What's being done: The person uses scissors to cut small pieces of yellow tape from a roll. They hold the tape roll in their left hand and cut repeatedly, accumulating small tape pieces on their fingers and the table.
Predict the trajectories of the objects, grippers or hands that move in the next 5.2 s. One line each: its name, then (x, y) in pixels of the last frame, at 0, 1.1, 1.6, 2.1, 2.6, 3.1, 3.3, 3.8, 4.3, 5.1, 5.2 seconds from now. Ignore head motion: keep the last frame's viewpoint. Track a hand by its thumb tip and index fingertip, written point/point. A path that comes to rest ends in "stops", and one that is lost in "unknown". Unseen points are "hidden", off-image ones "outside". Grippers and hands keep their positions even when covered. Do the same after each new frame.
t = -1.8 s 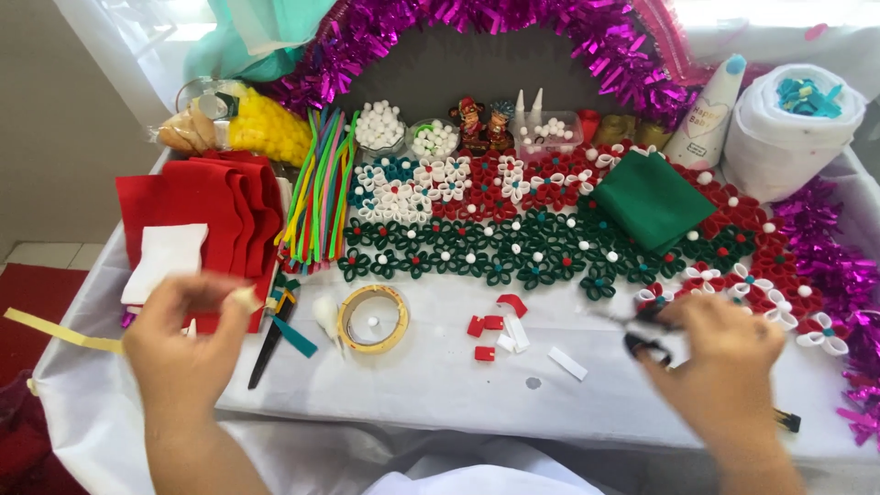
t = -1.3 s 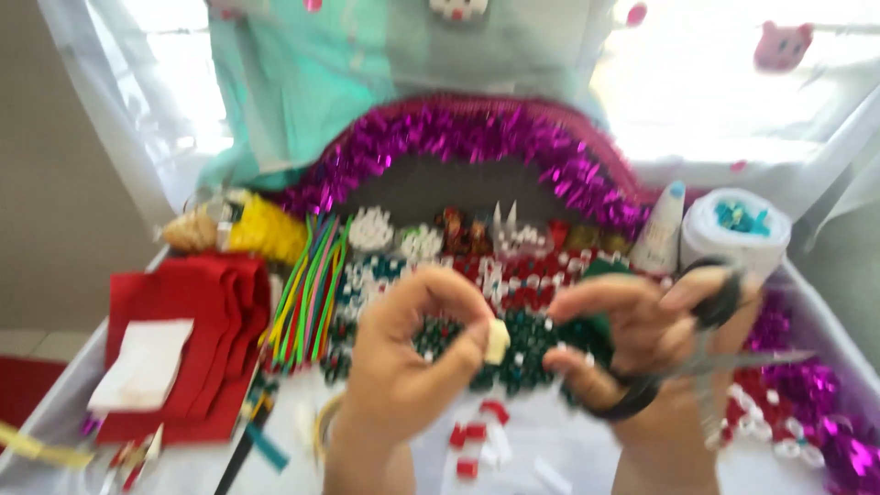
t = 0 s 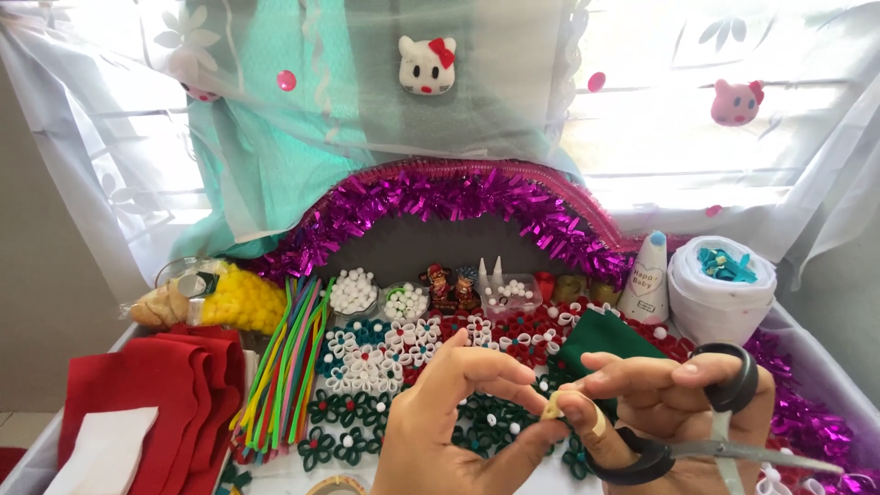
black-handled scissors: (715, 443) (652, 401) (625, 409) (665, 437) (700, 443) (684, 429) (591, 412) (557, 422) (558, 425) (567, 420) (575, 418)
short strip of yellow tape: (561, 410) (529, 406) (528, 415) (545, 439) (553, 432) (543, 406) (516, 399) (504, 399) (503, 401) (506, 386) (512, 389)
left hand: (559, 414)/(521, 378) (522, 390)/(502, 361) (534, 401)/(504, 345) (556, 445)/(514, 369) (542, 410)/(544, 399) (536, 410)/(531, 414) (510, 390)/(503, 412) (502, 387)/(498, 397) (499, 392)/(498, 399) (506, 384)/(501, 404) (508, 378)/(506, 401)
right hand: (571, 399)/(681, 372) (554, 421)/(604, 362) (534, 429)/(578, 369) (557, 411)/(632, 378) (575, 403)/(662, 389) (560, 410)/(655, 382) (509, 451)/(558, 352) (523, 463)/(607, 442) (549, 461)/(610, 440) (539, 461)/(631, 443) (540, 457)/(639, 441)

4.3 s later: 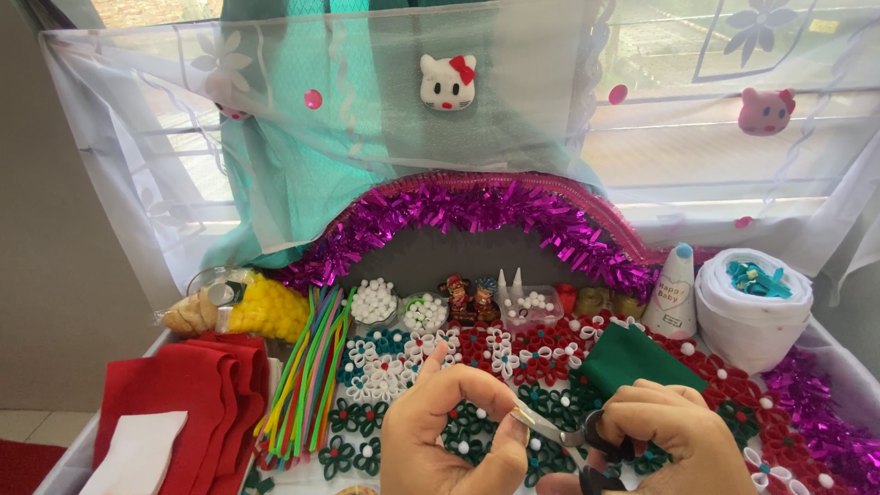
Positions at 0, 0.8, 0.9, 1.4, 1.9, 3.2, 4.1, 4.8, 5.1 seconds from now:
black-handled scissors: (577, 441) (586, 437) (595, 436) (613, 442) (609, 444) (589, 477) (576, 441) (589, 437) (603, 446)
short strip of yellow tape: (520, 417) (523, 402) (528, 405) (534, 415) (537, 431) (540, 481) (519, 434) (522, 435) (531, 485)
bunch of small yellow tape snippets: hidden hidden (538, 400) (574, 398) (565, 403) (536, 345) (473, 308) (480, 309) (576, 387)
left hand: (515, 408)/(514, 415) (522, 400)/(518, 420) (524, 395)/(522, 417) (546, 428)/(540, 390) (534, 404)/(532, 401) (537, 455)/(532, 331) (509, 406)/(462, 306) (512, 413)/(468, 303) (547, 464)/(568, 372)
right hand: (568, 479)/(631, 459) (557, 479)/(653, 463) (558, 475)/(662, 462) (564, 475)/(676, 456) (562, 479)/(668, 459) outside/(588, 469) (548, 477)/(642, 459) (555, 476)/(663, 458) (567, 486)/(666, 460)

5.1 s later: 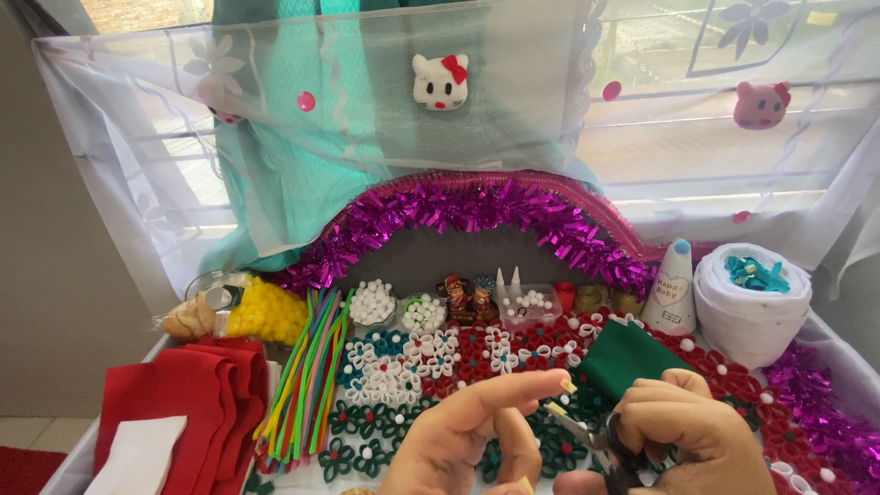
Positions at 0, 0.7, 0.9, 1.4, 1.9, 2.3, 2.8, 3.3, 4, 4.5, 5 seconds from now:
black-handled scissors: (600, 444) (597, 448) (594, 463) (582, 441) (576, 443) (579, 442) (606, 435) (606, 442) (594, 462) (587, 442) (592, 449)
short strip of yellow tape: (524, 485) (519, 462) (518, 456) (515, 440) (515, 442) (519, 444) (514, 463) hidden hidden (512, 442) (521, 437)
bunch of small yellow tape snippets: (568, 386) (577, 398) (579, 420) (469, 310) (479, 315) (486, 320) (517, 329) (572, 388) (583, 415) (503, 337) (507, 336)
left hand: (538, 464)/(561, 371) (533, 466)/(571, 372) (527, 467)/(575, 395) (508, 404)/(457, 301) (512, 407)/(465, 299) (515, 411)/(474, 306) (524, 445)/(510, 315) (541, 481)/(571, 369) (545, 484)/(579, 396) (523, 424)/(499, 320) (524, 415)/(497, 319)
right hand: (564, 486)/(662, 457) (584, 452)/(600, 449) outside/(604, 457) (572, 484)/(648, 454) (553, 493)/(644, 460) (555, 481)/(654, 455) (560, 469)/(669, 452) (562, 469)/(667, 452) outside/(611, 483) (564, 487)/(639, 461) (575, 494)/(659, 464)

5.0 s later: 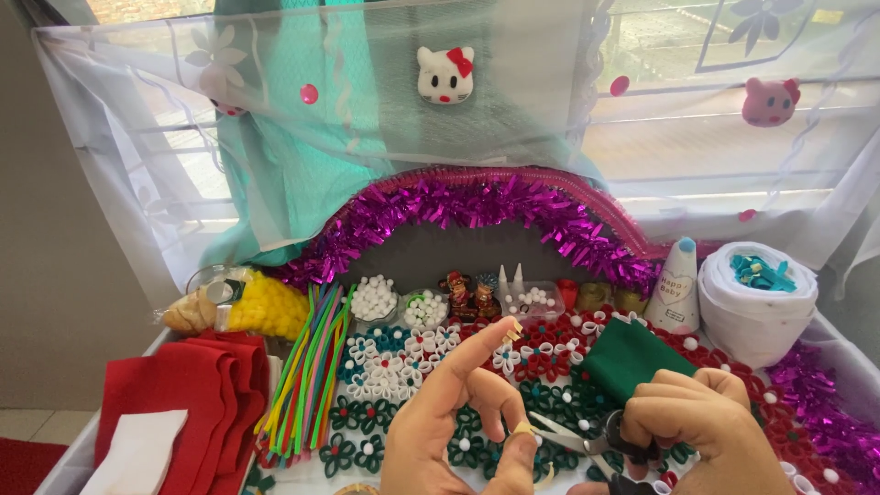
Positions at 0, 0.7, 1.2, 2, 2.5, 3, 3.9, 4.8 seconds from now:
black-handled scissors: (595, 447) (592, 450) (597, 448) (609, 440) (596, 448) (592, 457) (609, 449) (602, 428)
short strip of yellow tape: (527, 435) (526, 433) (528, 436) (531, 466) (533, 488) (527, 447) (545, 442) (541, 433)
bunch of small yellow tape snippets: (513, 333) (518, 334) (515, 333) (573, 386) (577, 395) (503, 328) (491, 327) (472, 321)
left hand: (530, 413)/(503, 315) (534, 416)/(508, 320) (529, 412)/(506, 316) (558, 474)/(577, 363) (563, 460)/(581, 373) (537, 420)/(499, 306) (545, 418)/(485, 305) (535, 403)/(473, 306)
right hand: (578, 492)/(664, 463) (580, 494)/(670, 464) outside/(683, 459) (566, 476)/(678, 448) (585, 481)/(601, 450) outside/(651, 454) (588, 492)/(679, 453) (576, 471)/(667, 442)

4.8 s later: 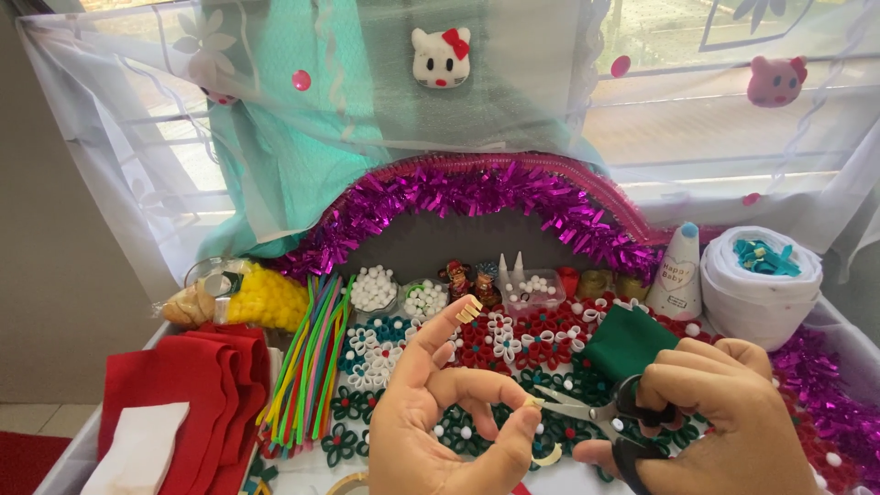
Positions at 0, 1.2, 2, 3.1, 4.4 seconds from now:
black-handled scissors: (602, 417) (602, 423) (612, 424) (611, 456) (603, 471)
short strip of yellow tape: (540, 424) (548, 430) hidden hidden (501, 387)
bunch of small yellow tape snippets: (469, 311) (473, 312) (570, 367) (588, 411) (423, 289)
left hand: (533, 393)/(470, 295) (532, 391)/(471, 296) outside/(577, 341) outside/(603, 391) (533, 422)/(416, 280)
right hand: (576, 459)/(668, 429) (580, 470)/(663, 449) (574, 459)/(683, 433) outside/(594, 436) outside/(647, 472)

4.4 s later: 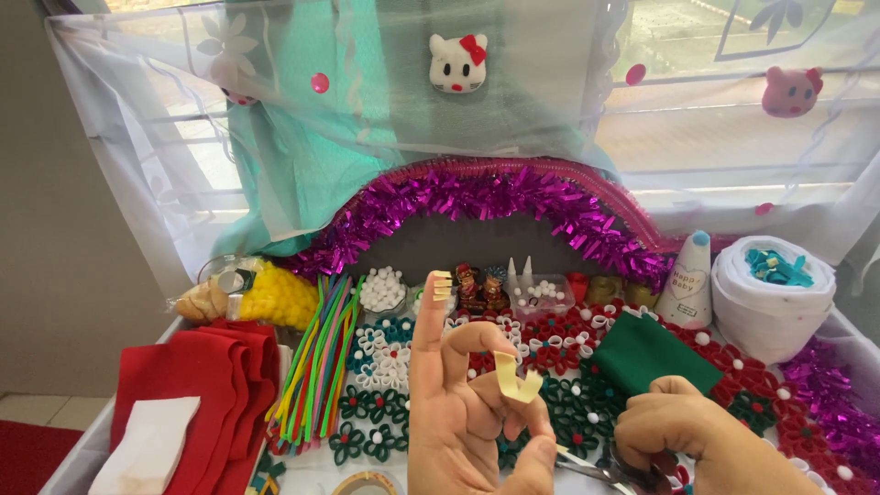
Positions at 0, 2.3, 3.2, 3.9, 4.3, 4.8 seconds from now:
black-handled scissors: (612, 474) (810, 462) (826, 449) (682, 428) (682, 428) (709, 442)
short strip of yellow tape: (517, 384) hidden hidden (590, 420) (576, 412) (584, 402)
bunch of small yellow tape snippets: (441, 286) (646, 398) (589, 341) (539, 293) (493, 274) (497, 288)
left hand: (549, 419)/(433, 277) outside/(640, 381) (588, 464)/(562, 311) (581, 429)/(524, 294) (578, 404)/(483, 272) (579, 385)/(484, 271)
right hand: outside/(657, 476) (653, 424)/(742, 411) (696, 446)/(714, 384) (591, 418)/(658, 396) (597, 407)/(662, 392) (612, 404)/(687, 393)

